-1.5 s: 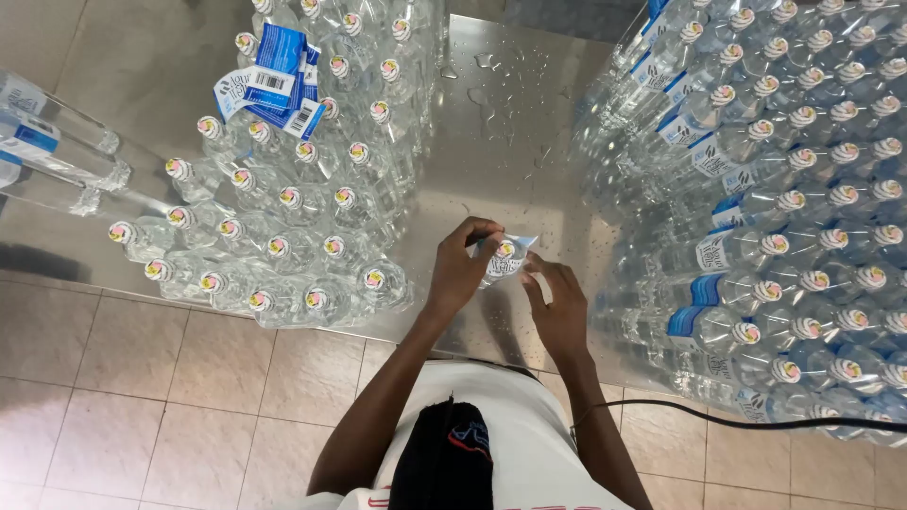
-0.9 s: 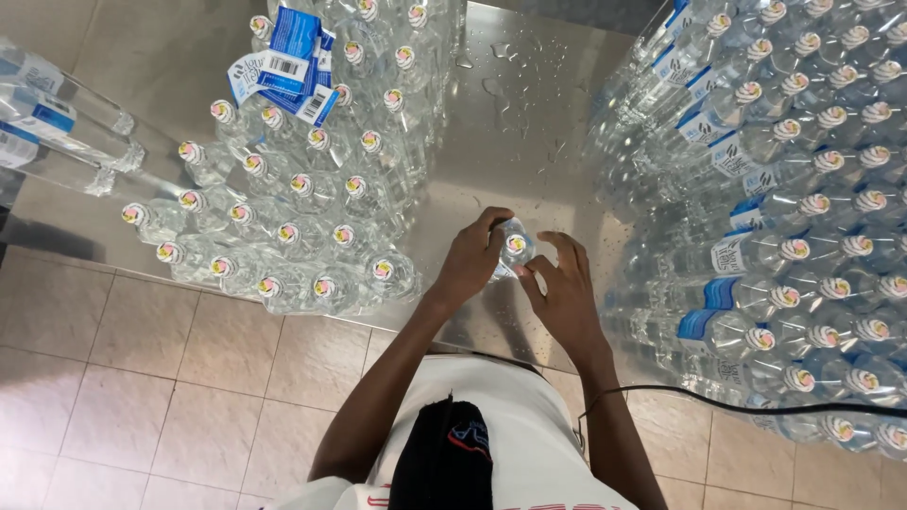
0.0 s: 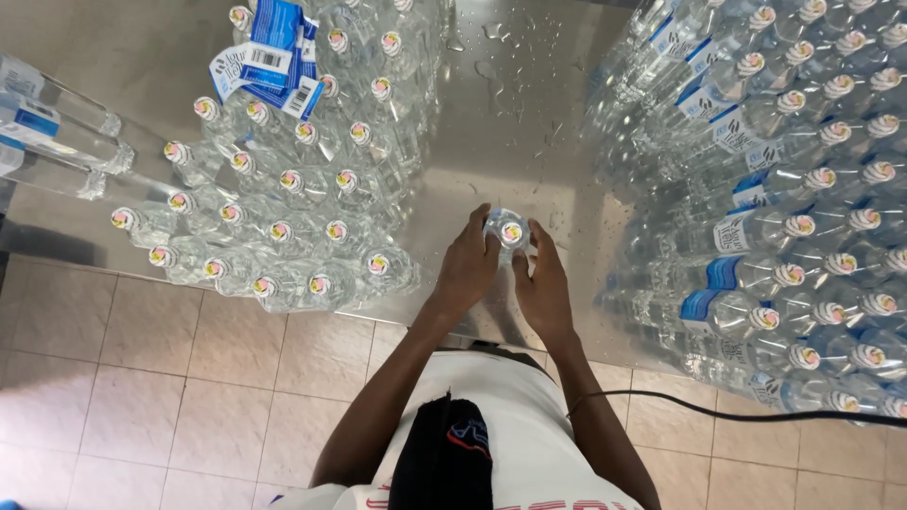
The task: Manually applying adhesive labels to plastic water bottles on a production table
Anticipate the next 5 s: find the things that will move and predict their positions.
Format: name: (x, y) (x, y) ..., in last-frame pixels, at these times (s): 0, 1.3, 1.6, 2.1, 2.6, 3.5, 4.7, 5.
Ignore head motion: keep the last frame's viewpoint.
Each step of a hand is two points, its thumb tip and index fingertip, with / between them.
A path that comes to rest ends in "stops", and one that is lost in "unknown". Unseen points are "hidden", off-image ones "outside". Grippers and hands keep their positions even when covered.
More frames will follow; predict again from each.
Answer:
clear plastic water bottle: (506, 238) (497, 246) (521, 230) (669, 78) stops
clear plastic water bottle: (387, 271) (387, 271) (387, 271) (387, 271) (381, 273) (524, 238) stops
blue and white bottle label: (505, 244) (490, 251) (514, 232) (664, 77) stops
blue and white bottle label: hidden hidden hidden hidden hidden (346, 168) (515, 288) (506, 273)
left hand: (490, 235)/(488, 207) (470, 246)/(472, 237) (489, 233)/(490, 221) (442, 343)/(453, 326) (219, 285)/(230, 268) (320, 179)/(316, 168) (507, 235)/(503, 282) (505, 228)/(501, 264)
right hand: (520, 252)/(533, 222) (488, 247)/(508, 216) (517, 220)/(536, 198) (664, 56)/(706, 39) (378, 319)/(394, 234) (560, 246)/(579, 214) (559, 243)/(553, 257) (495, 301)/(524, 265)

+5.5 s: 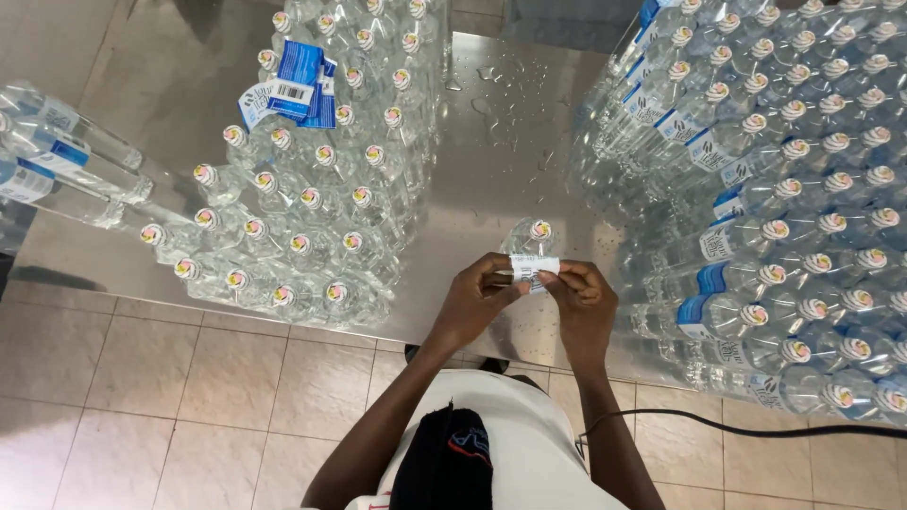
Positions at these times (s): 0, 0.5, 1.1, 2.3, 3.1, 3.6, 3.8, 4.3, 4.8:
clear plastic water bottle: (529, 241) (529, 241) (529, 241) (531, 241) (533, 242) (528, 244) (532, 244) (544, 219) (665, 159)
blue and white bottle label: (534, 271) (550, 271) (549, 276) (533, 243) (531, 248) (522, 253) (526, 253) (539, 226) (665, 157)
left hand: (526, 289)/(518, 269) (517, 271)/(522, 267) (523, 277)/(540, 251) (523, 221)/(530, 201) (520, 231)/(523, 213) (502, 243)/(503, 220) (507, 248)/(508, 243) (506, 225)/(510, 214) (521, 278)/(533, 267)
right hand: (544, 274)/(558, 265) (571, 280)/(564, 276) (575, 278)/(575, 265) (578, 248)/(590, 236) (556, 241)/(563, 218) (558, 249)/(561, 226) (560, 246)/(567, 218) (540, 214)/(560, 192) (668, 139)/(700, 120)

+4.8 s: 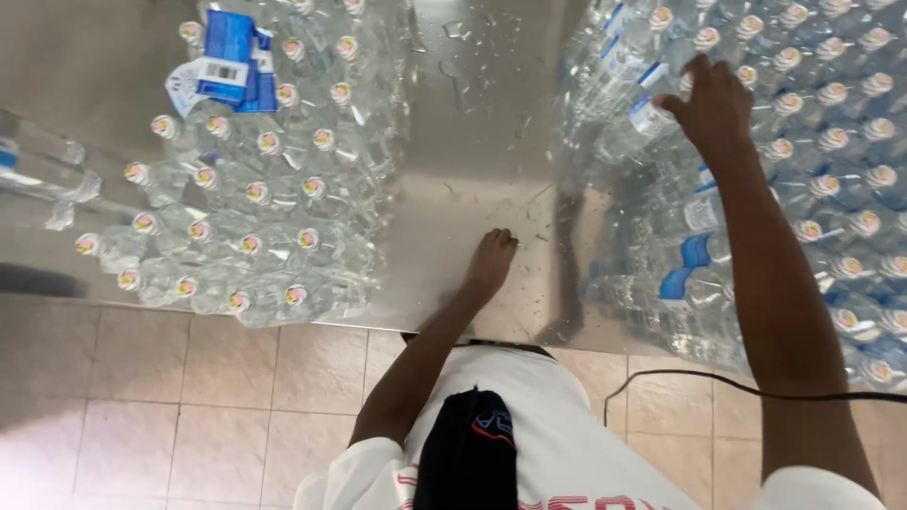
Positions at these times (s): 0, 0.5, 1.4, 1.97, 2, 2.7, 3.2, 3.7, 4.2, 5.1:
clear plastic water bottle: (322, 246) (322, 246) (353, 270) (430, 280) (428, 285) (460, 261) stops
blue and white bottle label: (224, 61) (224, 61) (219, 65) (203, 114) (226, 134) (431, 269) (489, 274) (490, 286) (466, 277) (475, 284)
left hand: (502, 254)/(514, 241) (257, 300)/(242, 291) (199, 116)/(211, 79) (186, 142)/(169, 113) (201, 158)/(183, 128) (417, 229)/(436, 280) (432, 258)/(455, 297) (484, 302)/(468, 278) (458, 278)/(461, 264) (440, 250)/(456, 271)
right hand: (651, 96)/(687, 72) (434, 241)/(424, 207) (358, 277)/(375, 258) (436, 258)/(453, 226) (433, 253)/(447, 222) (424, 295)/(437, 293) (479, 239)/(506, 269) (508, 288)/(492, 252) (481, 297)/(480, 273) (461, 278)/(484, 293)

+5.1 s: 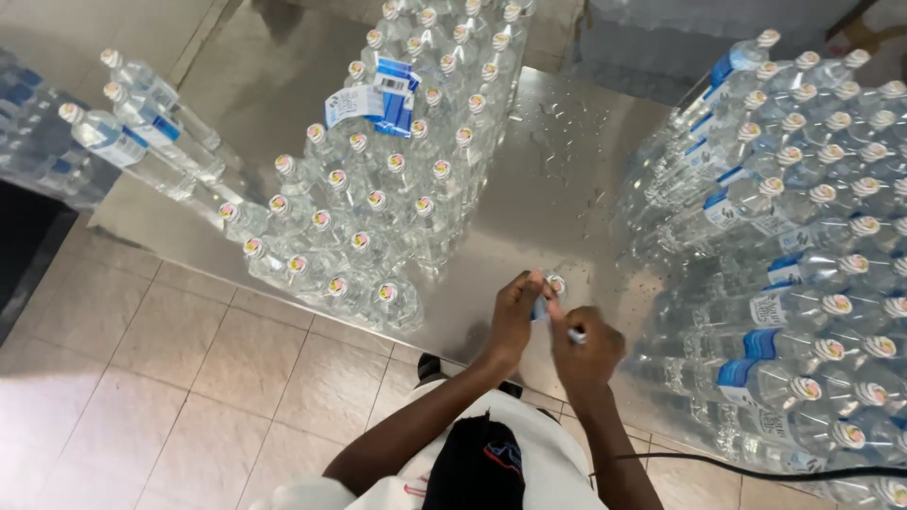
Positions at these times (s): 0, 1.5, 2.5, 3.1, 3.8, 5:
blue and white bottle label: (554, 317) (583, 317) (596, 324) (559, 276) (564, 287) (552, 295)
left hand: (541, 275)/(550, 296) (581, 317)/(580, 303) (554, 323)/(552, 315) (543, 265)/(533, 251) (553, 264)/(547, 264) (531, 294)/(532, 266)
right hand: (545, 308)/(564, 326) (614, 284)/(612, 285) (614, 324)/(626, 316) (576, 285)/(581, 273) (563, 293)/(566, 281) (568, 299)/(574, 281)

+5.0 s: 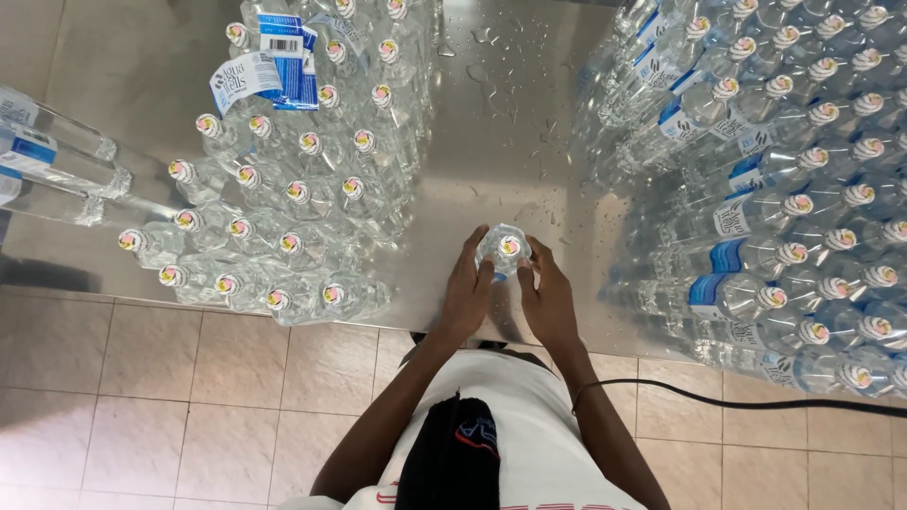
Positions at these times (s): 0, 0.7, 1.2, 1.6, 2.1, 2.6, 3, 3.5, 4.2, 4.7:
clear plastic water bottle: (503, 255) (503, 254) (500, 258) (500, 258) (493, 255) (544, 235) (712, 160) stops
clear plastic water bottle: (367, 203) (367, 203) (367, 203) (367, 203) (367, 203) (367, 203) (367, 203) (393, 221) (427, 224) (463, 219)
blue and white bottle label: (502, 266) (500, 268) (493, 270) (493, 270) (494, 266) (542, 247) (715, 159) stops
blue and white bottle label: (244, 81) (244, 81) (244, 81) (244, 81) (244, 81) (244, 81) (244, 81) (244, 81) (231, 74) (272, 127)
left hand: (486, 260)/(483, 229) (482, 257)/(479, 226) (486, 308)/(478, 268) (508, 286)/(492, 282) (494, 279)/(488, 276) (516, 283)/(510, 277) (500, 330)/(499, 312) (368, 356)/(381, 338) (232, 126)/(220, 86) (239, 140)/(241, 121)
right hand: (524, 261)/(528, 239) (527, 263)/(525, 237) (528, 292)/(533, 261) (499, 265)/(497, 244) (481, 282)/(508, 244) (521, 257)/(561, 231) (567, 258)/(599, 237) (388, 240)/(401, 193) (408, 244)/(456, 214) (527, 272)/(519, 255)

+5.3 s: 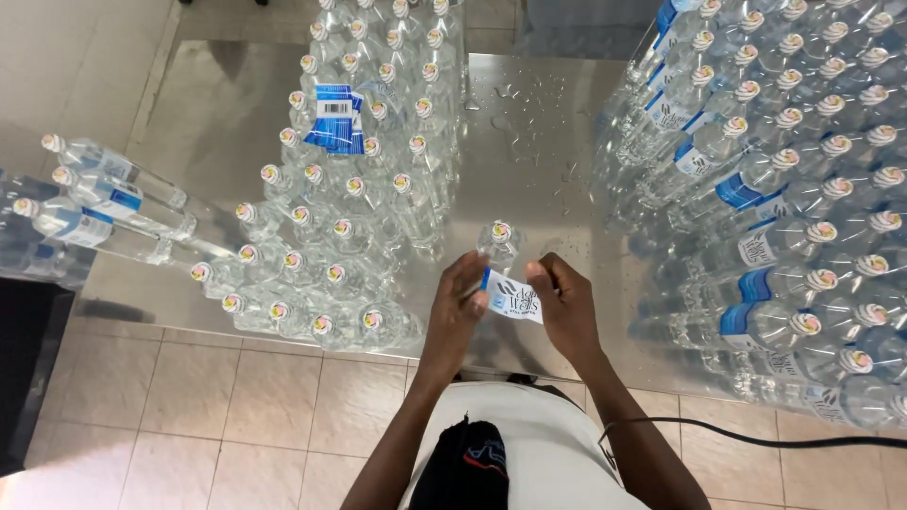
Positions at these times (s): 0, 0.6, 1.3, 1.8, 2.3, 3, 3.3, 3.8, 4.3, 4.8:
clear plastic water bottle: (496, 249) (496, 249) (494, 254) (525, 269) (534, 261) stops
blue and white bottle label: (513, 296) (522, 300) (500, 311) (487, 311) (524, 307) (551, 290) (551, 301) (539, 266) (543, 249) (543, 248)
left hand: (486, 296)/(476, 250) (505, 267)/(511, 307) (496, 309)/(481, 298) (493, 300)/(481, 289) (536, 300)/(527, 282) (519, 288)/(515, 281) (512, 278)/(523, 262) (524, 254)/(524, 234) (518, 254)/(509, 236) (523, 244)/(523, 218)
right hand: (531, 264)/(534, 292) (525, 315)/(539, 329) (484, 279)/(519, 224) (517, 305)/(542, 251) (536, 307)/(545, 295) (579, 289)/(586, 287) (568, 291)/(570, 284) (556, 258)/(561, 253) (556, 244)/(561, 232) (560, 246)/(565, 223)

